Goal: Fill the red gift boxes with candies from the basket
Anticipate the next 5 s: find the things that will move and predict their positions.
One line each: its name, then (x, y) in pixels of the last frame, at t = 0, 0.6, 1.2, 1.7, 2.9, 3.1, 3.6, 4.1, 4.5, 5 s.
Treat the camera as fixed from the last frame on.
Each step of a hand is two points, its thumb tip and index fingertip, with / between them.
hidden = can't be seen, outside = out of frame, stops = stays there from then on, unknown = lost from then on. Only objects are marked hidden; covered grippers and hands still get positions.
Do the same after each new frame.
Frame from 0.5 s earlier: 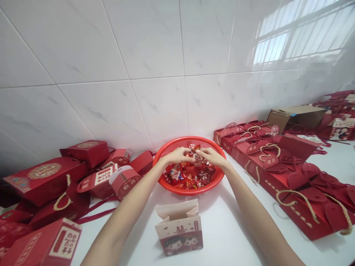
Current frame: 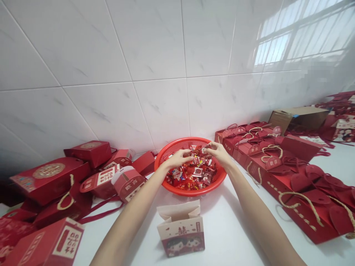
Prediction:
left hand: (198, 159)/(193, 160) (198, 158)/(190, 162) (198, 163)/(196, 161) (196, 167)/(198, 155) (196, 161)/(196, 155) (197, 160)/(194, 157) (196, 158)/(195, 156) (195, 158)/(195, 155) (190, 156)/(193, 152) (181, 172)/(185, 163)
right hand: (202, 151)/(206, 150) (201, 148)/(201, 151) (198, 158)/(198, 157) (200, 159)/(200, 158) (201, 159)/(201, 157) (201, 158)/(202, 157) (202, 157)/(203, 156) (202, 156)/(201, 153) (201, 155)/(201, 152) (204, 150)/(204, 148)

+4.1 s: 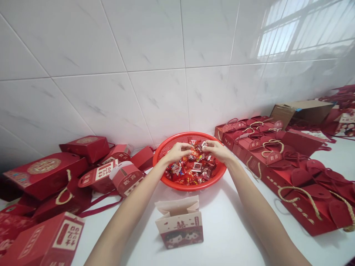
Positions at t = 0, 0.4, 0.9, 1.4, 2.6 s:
small dark red and white wrapped candies: (204, 146) (204, 145) (207, 141) (208, 139) (226, 126)
red triangular candy packet: (176, 168) (176, 168) (178, 168) (185, 153) (201, 129)
left hand: (194, 153)/(195, 150) (189, 151)/(192, 147) (180, 167)/(184, 158) (186, 147)/(184, 147) (165, 195)/(169, 199)
right hand: (201, 151)/(200, 148) (201, 150)/(201, 147) (204, 145)/(203, 143) (205, 142)/(205, 140) (223, 130)/(220, 127)

